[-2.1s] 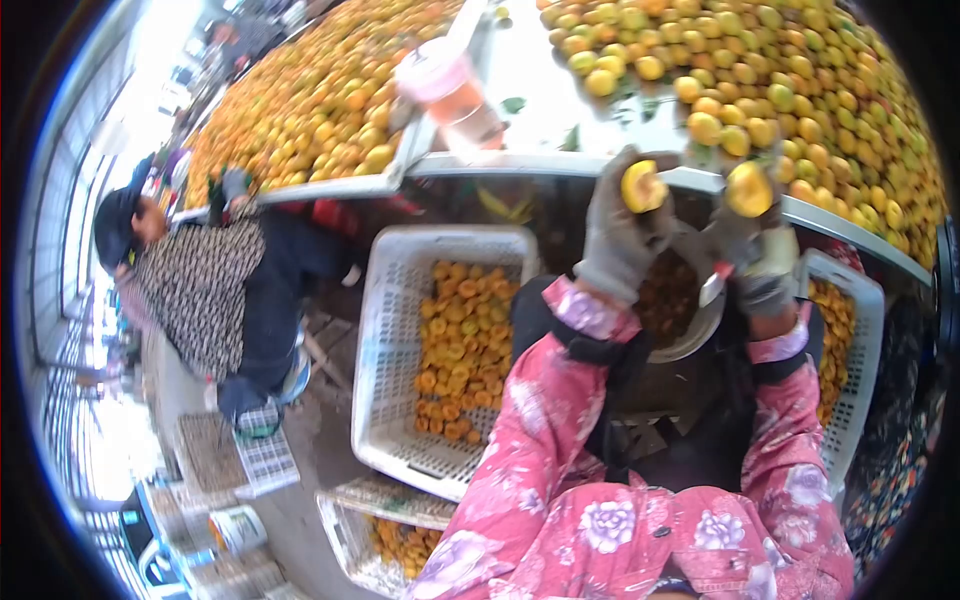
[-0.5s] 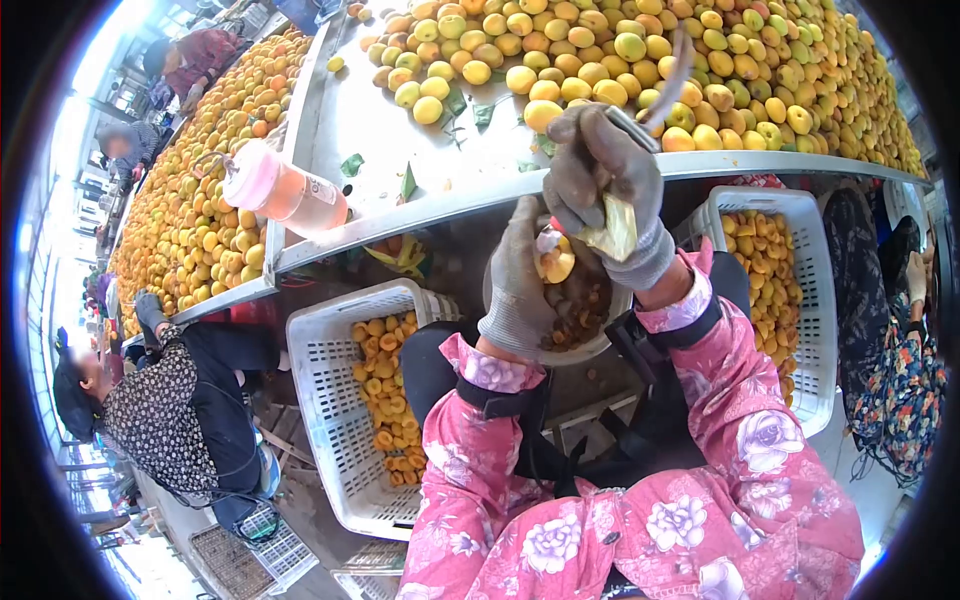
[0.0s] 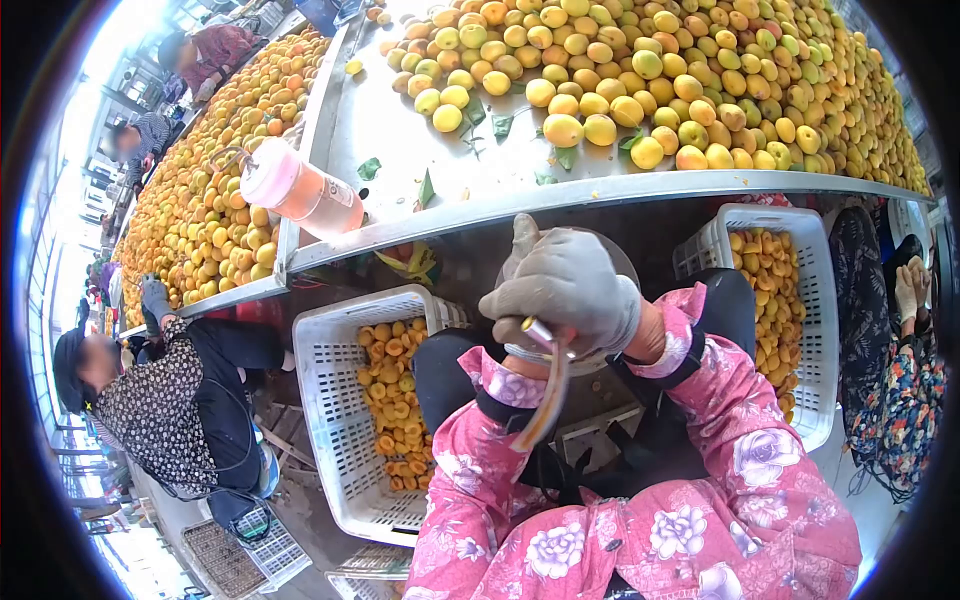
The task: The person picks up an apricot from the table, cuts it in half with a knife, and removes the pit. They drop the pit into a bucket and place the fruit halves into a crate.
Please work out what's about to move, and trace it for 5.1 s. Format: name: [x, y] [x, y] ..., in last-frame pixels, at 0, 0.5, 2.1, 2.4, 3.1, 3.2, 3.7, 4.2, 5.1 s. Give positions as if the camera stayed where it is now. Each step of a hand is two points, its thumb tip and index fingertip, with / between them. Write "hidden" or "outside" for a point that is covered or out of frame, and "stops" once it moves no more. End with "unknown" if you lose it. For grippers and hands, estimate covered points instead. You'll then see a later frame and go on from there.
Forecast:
curved knife with pitting tip: [552, 348] [661, 158] [622, 210] [654, 177] [646, 221] [651, 196] [670, 188] [681, 206] [565, 246]
apricot half: [570, 274] [571, 277] [617, 320] [600, 298] [582, 312] [595, 314] [599, 300] [572, 277] [529, 237]
left hand: [521, 240]/[557, 228] [590, 265]/[572, 228] [625, 286]/[641, 274] [602, 271]/[611, 258] [597, 281]/[611, 265] [621, 312]/[629, 282] [627, 288]/[634, 250] [566, 243]/[577, 234] [518, 233]/[521, 207]
right hand: [527, 322]/[506, 313] [640, 141]/[609, 163] [604, 259]/[589, 262] [612, 177]/[601, 205] [587, 231]/[575, 240] [618, 203]/[609, 233] [631, 178]/[603, 194] [629, 187]/[610, 188] [551, 252]/[559, 209]

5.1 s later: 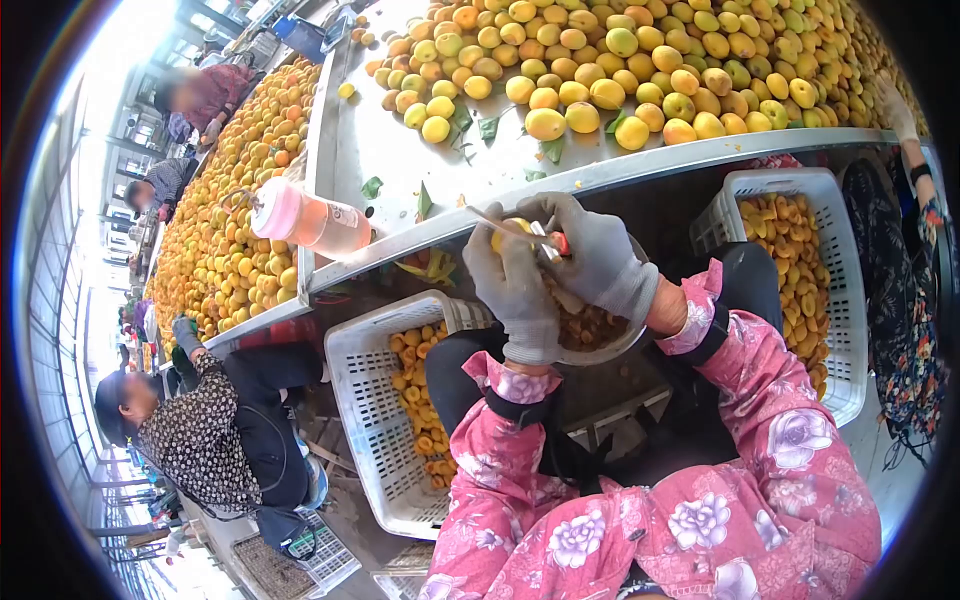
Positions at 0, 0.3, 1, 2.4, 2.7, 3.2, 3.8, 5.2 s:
curved knife with pitting tip: [546, 242] [560, 224] [571, 219] [578, 211] [585, 210] [636, 170] [637, 218] [639, 160]
apricot half: [511, 237] [540, 263] [521, 246] [527, 245] [540, 239] [536, 258] [572, 277] [558, 270]
left hand: [498, 235]/[502, 209] [526, 229]/[528, 222] [488, 222]/[523, 232] [485, 232]/[532, 214] [505, 221]/[554, 213] [501, 226]/[546, 237] [564, 238]/[566, 225] [521, 224]/[558, 239]
right hand: [533, 249]/[536, 207] [544, 232]/[545, 202] [551, 239]/[539, 215] [549, 227]/[547, 242] [559, 226]/[558, 238] [584, 178]/[569, 211] [559, 230]/[564, 230] [595, 140]/[592, 187]

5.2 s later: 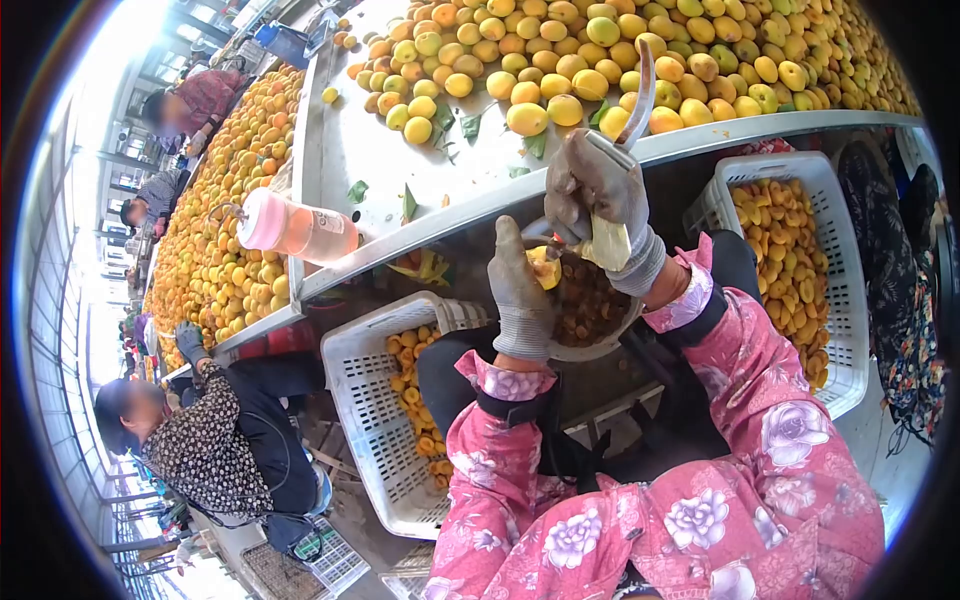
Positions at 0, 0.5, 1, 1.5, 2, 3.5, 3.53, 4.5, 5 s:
curved knife with pitting tip: [618, 151] [624, 142] [585, 141] [610, 141] [599, 138] [604, 213] [584, 263] [540, 258] [540, 254]
apricot half: [543, 268] [545, 271] [565, 287] [556, 278] [566, 283] [578, 296] [575, 295] [499, 257] [467, 270]
left hand: [503, 223]/[543, 236] [507, 215]/[550, 245] [529, 220]/[562, 230] [510, 214]/[559, 241] [532, 215]/[566, 232] [568, 257]/[575, 232] [570, 266]/[575, 240] [460, 227]/[475, 227] [430, 242]/[465, 236]
right hand: [571, 133]/[570, 182] [571, 129]/[577, 180] [550, 140]/[560, 185] [562, 127]/[568, 173] [560, 130]/[566, 177] [558, 249]/[563, 253] [549, 288]/[555, 285] [527, 277]/[531, 251] [552, 261]/[559, 240]

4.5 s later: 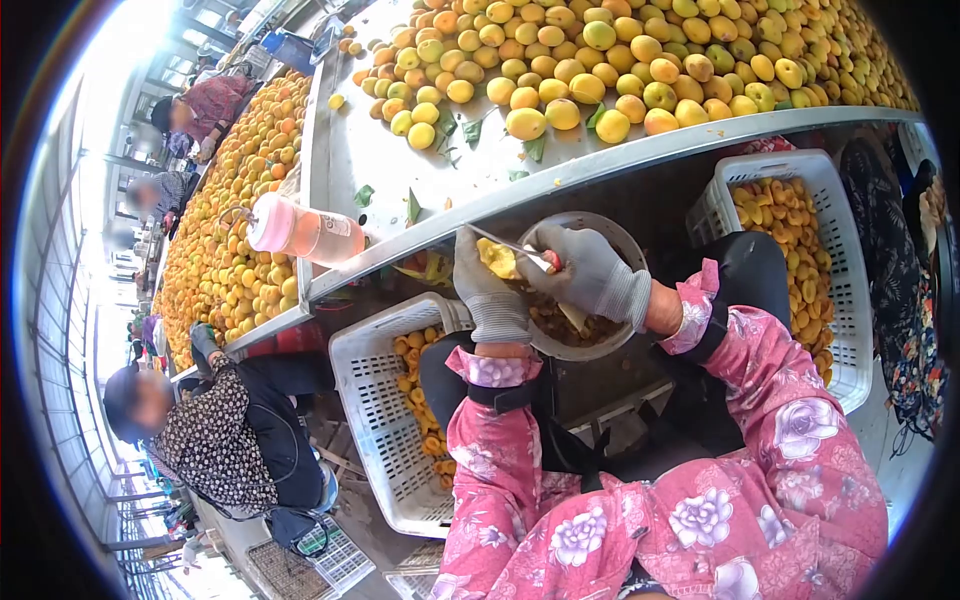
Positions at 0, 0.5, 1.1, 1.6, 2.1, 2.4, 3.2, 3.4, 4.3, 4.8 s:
curved knife with pitting tip: [537, 258] [538, 255] [536, 271] [554, 296] hidden hidden hidden [591, 308] [603, 76] [498, 369]
apricot half: [498, 258] [467, 270] [386, 446] hidden hidden hidden hidden hidden hidden hidden
left hand: [460, 229]/[475, 229] [431, 244]/[465, 237] [362, 434]/[378, 427] [433, 472]/[426, 475] [461, 520]/[467, 518] [466, 523]/[471, 530] [441, 508]/[436, 517] [416, 501]/[406, 508] [176, 20]/[148, 3] unknown
right hand: [524, 277]/[529, 251] [550, 261]/[556, 241] [544, 278]/[549, 265] [557, 306]/[558, 299] [629, 444]/[612, 430] [626, 433]/[614, 429] [610, 379]/[612, 368] [591, 327]/[598, 326] [550, 88]/[521, 111] [492, 412]/[496, 429]

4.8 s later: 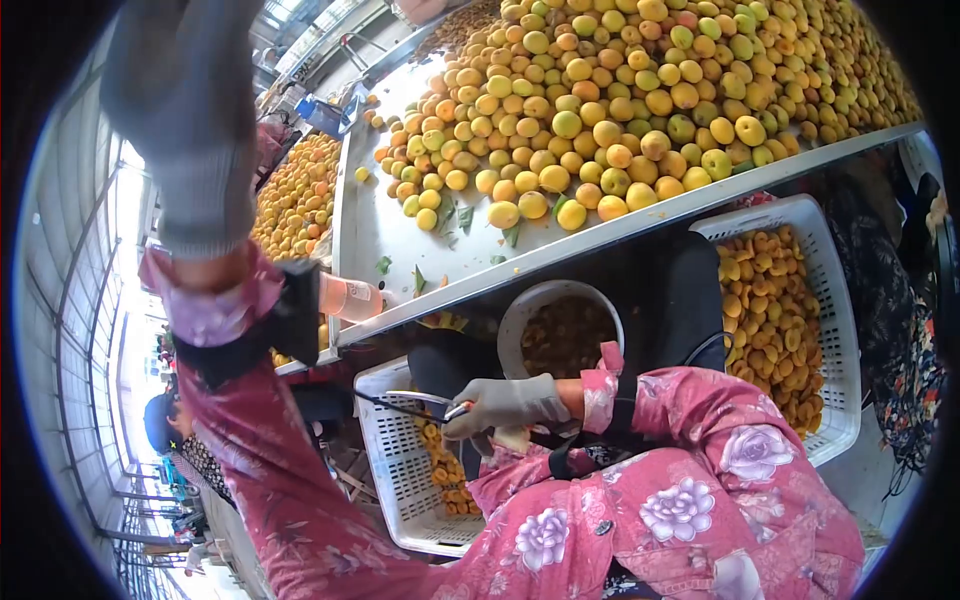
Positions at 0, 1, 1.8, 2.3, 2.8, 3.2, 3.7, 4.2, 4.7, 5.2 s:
curved knife with pitting tip: [453, 408] [355, 542] [571, 189] [482, 213] [489, 246] [507, 290] [533, 336] [555, 330] [550, 329] [544, 328]
yellow apricot: [502, 214] [502, 214] [471, 219] [446, 223] [453, 233] [481, 275] [509, 316] [531, 316] [521, 314] [513, 317]
left hand: outside [220, 533]/[228, 530] [517, 216]/[496, 195] [435, 234]/[440, 206] [443, 240]/[441, 219] [474, 287]/[466, 258] [503, 333]/[495, 293] [536, 325]/[524, 300] [524, 319]/[518, 305] [513, 322]/[517, 316]
right hand: [445, 435]/[451, 448] [382, 584]/[381, 589] [539, 210]/[534, 223] [457, 224]/[460, 222] [476, 267]/[477, 256] [493, 313]/[488, 304] [521, 346]/[516, 314] [549, 342]/[547, 329] [545, 343]/[549, 328] [538, 343]/[538, 329]

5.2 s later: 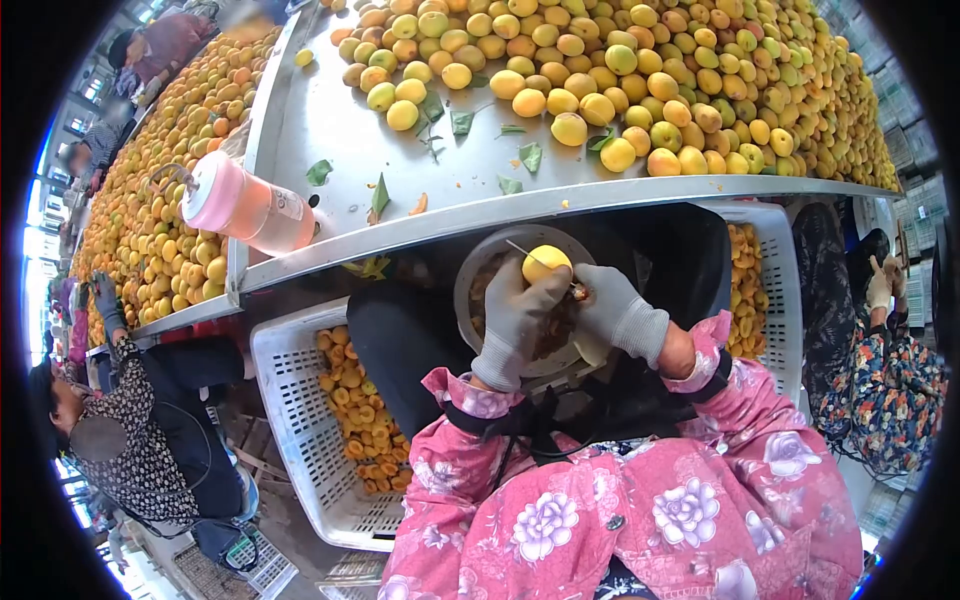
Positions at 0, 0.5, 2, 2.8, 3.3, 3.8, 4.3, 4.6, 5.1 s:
curved knife with pitting tip: [570, 285] [568, 285] [574, 294] [570, 305] [514, 270] [617, 270] [457, 332] [607, 263] [659, 226]
yellow apricot: [546, 267] [550, 280] [549, 286] [556, 298] [529, 288] [506, 278] [508, 286] [510, 291] [550, 318]
apricot half: hidden hidden hidden hidden hidden [585, 281] [405, 371] hidden hidden
left hand: [565, 275]/[550, 266] [573, 297]/[551, 266] [574, 298]/[540, 283] [546, 260]/[569, 272] [478, 261]/[508, 269] [480, 253]/[516, 251] [510, 269]/[530, 259] [487, 250]/[522, 258] [581, 324]/[548, 253]
right hand: [563, 304]/[558, 285] [551, 332]/[547, 314] [568, 338]/[565, 335] [547, 318]/[545, 272] [492, 278]/[506, 267] [596, 257]/[572, 283] [414, 344]/[398, 343] [555, 234]/[490, 246] [604, 211]/[578, 252]

